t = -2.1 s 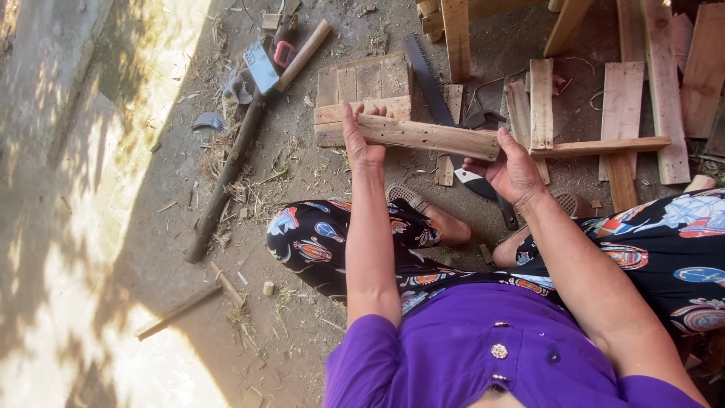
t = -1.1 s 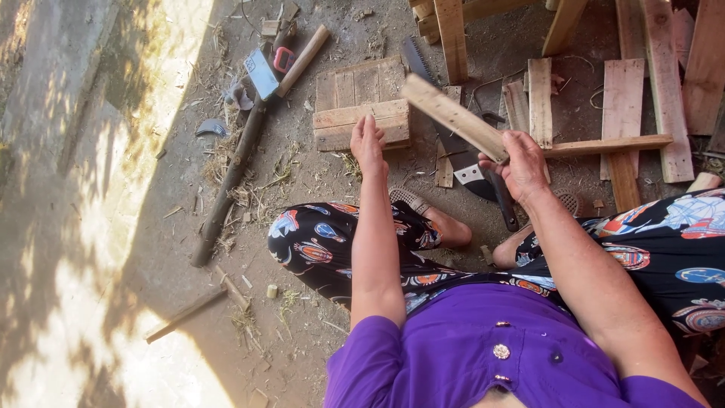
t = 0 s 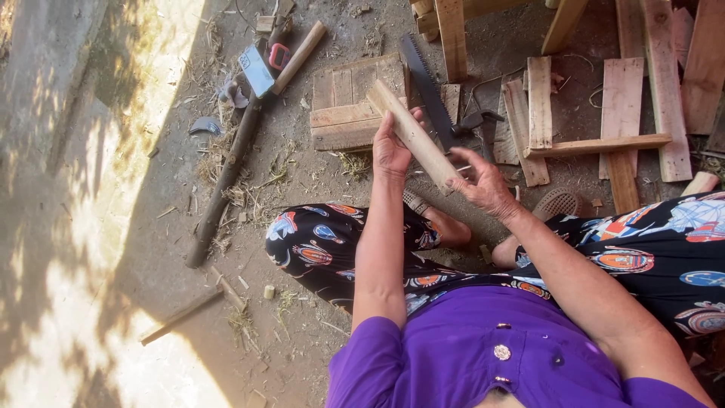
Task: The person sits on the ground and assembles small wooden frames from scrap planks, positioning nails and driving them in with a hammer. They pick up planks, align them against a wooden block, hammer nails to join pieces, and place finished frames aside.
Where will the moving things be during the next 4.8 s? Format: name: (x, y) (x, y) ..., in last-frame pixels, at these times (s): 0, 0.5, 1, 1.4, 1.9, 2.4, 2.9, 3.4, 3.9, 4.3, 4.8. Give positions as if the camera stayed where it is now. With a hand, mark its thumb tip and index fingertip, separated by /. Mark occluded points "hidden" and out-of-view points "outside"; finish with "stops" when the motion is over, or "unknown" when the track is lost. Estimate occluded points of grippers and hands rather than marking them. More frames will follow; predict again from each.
short wooden plank with nail holes: (416, 137) (403, 136) (400, 138) (399, 135) (411, 132) (408, 131) (396, 126) (389, 126) (387, 130) (389, 138) (403, 132)
claw hammer: (487, 145) (487, 145) (490, 150) (475, 151) (471, 159) (468, 161) (460, 166) (454, 168) (452, 178) (478, 168) (504, 173)
left hand: (386, 110)/(399, 107) (395, 110)/(391, 115) (385, 111)/(383, 117) (380, 100)/(390, 109) (399, 97)/(407, 109) (402, 91)/(408, 106) (402, 87)/(408, 86) (375, 85)/(392, 91) (362, 91)/(382, 93) (348, 99)/(368, 109) (373, 104)/(372, 108)
right hand: (445, 180)/(452, 147) (466, 174)/(472, 164) (494, 186)/(509, 174) (478, 184)/(479, 182) (499, 197)/(498, 187) (509, 202)/(510, 190) (501, 208)/(497, 191) (499, 199)/(498, 198) (496, 199)/(493, 201) (505, 211)/(505, 207) (499, 200)/(502, 193)

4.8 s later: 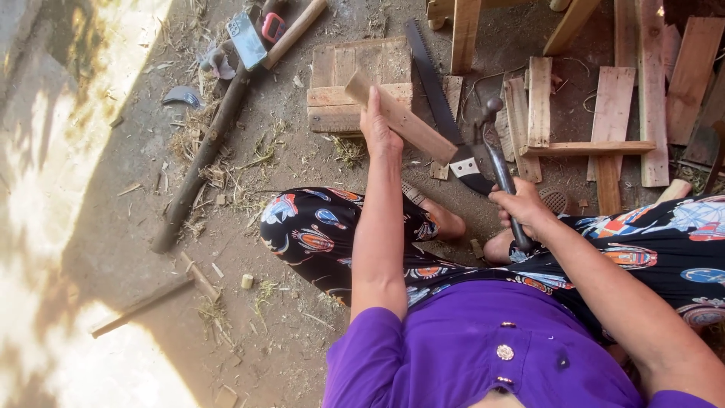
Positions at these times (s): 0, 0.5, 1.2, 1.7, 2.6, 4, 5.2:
short wooden plank with nail holes: (403, 120) (441, 150) (453, 147) (435, 137) (429, 120) (479, 120) (422, 126)
claw hammer: (500, 168) (491, 148) (494, 145) (528, 122) (539, 126) (539, 126) (612, 125)
left hand: (376, 88)/(372, 92) (429, 124)/(420, 130) (443, 102)/(433, 85) (453, 184)/(425, 160) (430, 138)/(434, 147) (477, 142)/(460, 125) (443, 132)/(426, 129)
right hand: (493, 194)/(495, 188) (492, 191)/(506, 173) (494, 174)/(501, 160) (515, 164)/(529, 143) (462, 193)/(474, 175) (476, 128)/(486, 113) (574, 157)/(588, 152)

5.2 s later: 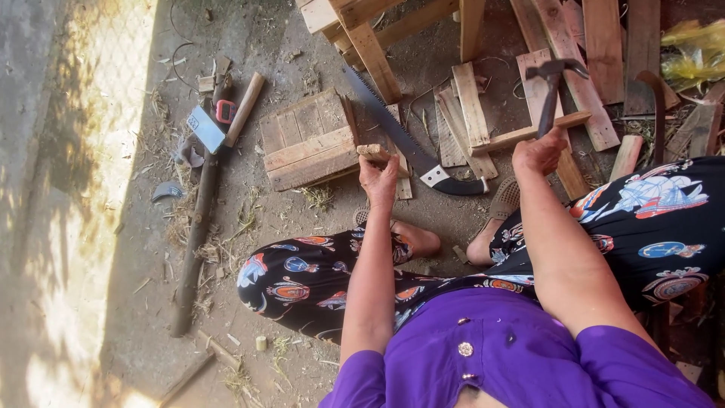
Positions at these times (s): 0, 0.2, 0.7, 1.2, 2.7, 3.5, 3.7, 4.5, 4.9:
short wooden plank with nail holes: (376, 154) (376, 156) (378, 156) (373, 155) (358, 172) (358, 166) (368, 164) stops
claw hammer: (549, 108) (531, 137) stops
L-shaped piece of joined planks: (502, 141) (502, 141) (481, 130) (477, 139) (343, 187) (393, 197) (413, 184) (480, 159) (471, 161)
left hand: (396, 155)/(380, 156) (397, 156)/(381, 158) (396, 157)/(379, 158) (392, 157)/(376, 159) (370, 167)/(344, 150) (375, 162)/(353, 147) (372, 163)/(353, 146) (381, 155)/(363, 146) (388, 159)/(366, 149)
right hand: (534, 141)/(546, 133) (501, 135)/(514, 115) (471, 154)/(484, 130) (487, 160)/(492, 139) (392, 176)/(392, 153) (398, 213)/(398, 198) (407, 206)/(408, 188) (454, 166)/(467, 144) (453, 161)/(466, 140)

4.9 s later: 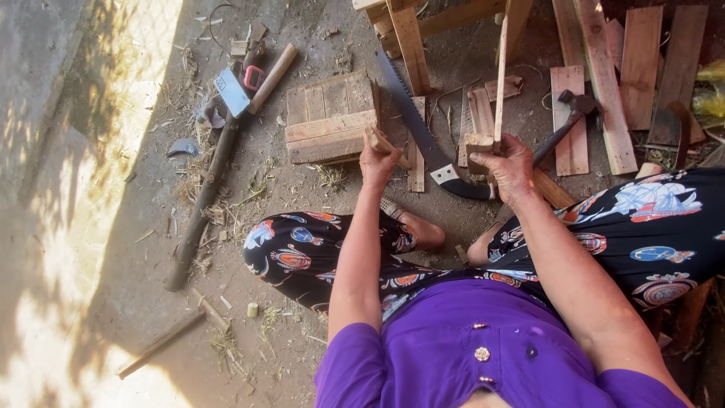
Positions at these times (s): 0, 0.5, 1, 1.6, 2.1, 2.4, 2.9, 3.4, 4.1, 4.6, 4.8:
short wooden plank with nail holes: (386, 146) (376, 147) (386, 140) (420, 111) (413, 119) (418, 103) stops
L-shaped piece of joined planks: (497, 122) (483, 129) (524, 100) (537, 76) (537, 72) (532, 71) (490, 115) (395, 148) (400, 146) (477, 128) (510, 114)
left hand: (403, 149)/(382, 136) (401, 143)/(374, 145) (413, 150)/(387, 142) (448, 120)/(419, 116) (410, 123)/(402, 120) (391, 131)/(384, 128) (471, 151)/(463, 121) (381, 166)/(388, 152) (410, 158)/(392, 154) (466, 162)/(454, 147) (505, 141)/(488, 130)
right hand: (467, 157)/(483, 138) (455, 163)/(471, 145) (490, 136)/(509, 117) (513, 113)/(528, 92) (512, 106)/(524, 84) (508, 98)/(518, 83) (448, 129)/(462, 113) (382, 177)/(386, 158) (469, 156)/(477, 144) (476, 91)/(484, 79) (503, 79)/(526, 62)

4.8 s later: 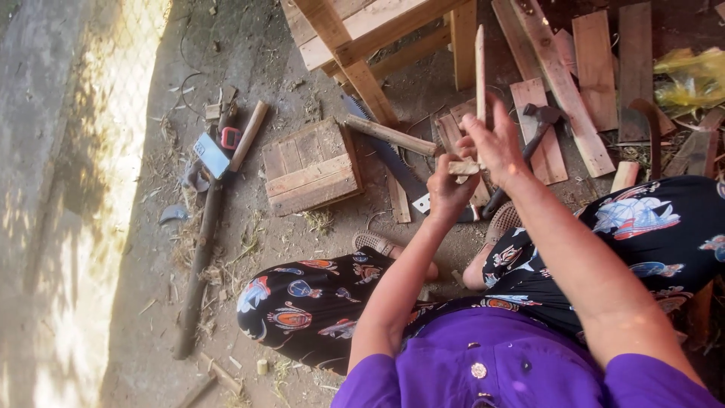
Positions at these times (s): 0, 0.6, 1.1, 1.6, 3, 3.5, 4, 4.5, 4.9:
short wooden plank with nail holes: (390, 135) (390, 135) (390, 135) (390, 135) (390, 135) (390, 135) (389, 133) (364, 145) (314, 165)
L-shaped piece of joined planks: (479, 142) (499, 101) (498, 102) (499, 103) (495, 108) (498, 105) (502, 100) stops
left hand: (479, 167)/(461, 159) (490, 136)/(482, 121) (490, 138)/(483, 124) (495, 141)/(484, 120) (403, 116)/(395, 95) (411, 162)/(398, 159) (417, 141)/(405, 153) (391, 166)/(381, 161) (332, 183)/(321, 182)
right hand: (464, 113)/(485, 91) (485, 73)/(487, 53) (487, 78)/(495, 54) (491, 83)/(491, 59) (486, 87)/(496, 61) (489, 84)/(494, 56) (490, 84)/(498, 55) (489, 82)/(498, 54) (487, 82)/(490, 57)

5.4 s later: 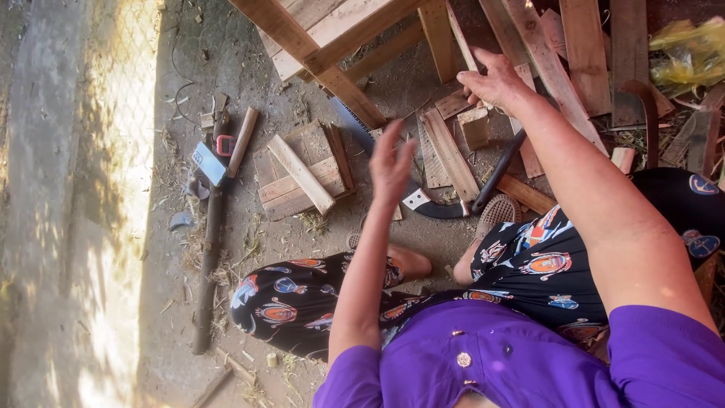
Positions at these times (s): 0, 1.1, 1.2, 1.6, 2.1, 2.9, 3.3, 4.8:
L-shaped piece of joined planks: (476, 96) (475, 98) (475, 98) (469, 89) (463, 88) (416, 98) (423, 85) (277, 179)
wooden chair frame: (346, 25) (346, 25) (346, 25) (346, 25) (329, 31) (315, 63) (321, 79) (205, 186)
left hand: (411, 144)/(397, 121) (465, 131)/(464, 116) (465, 131)/(465, 116) (399, 33)/outside (423, 12)/(395, 17) (347, 51)/(348, 56) (325, 64)/(340, 60) (187, 206)/(197, 190)
right hand: (465, 79)/(472, 49) (467, 79)/(462, 52) (467, 80)/(464, 51) (462, 87)/(463, 53) (457, 91)/(457, 52) (416, 113)/(402, 67) (425, 98)/(408, 59) (288, 187)/(258, 164)

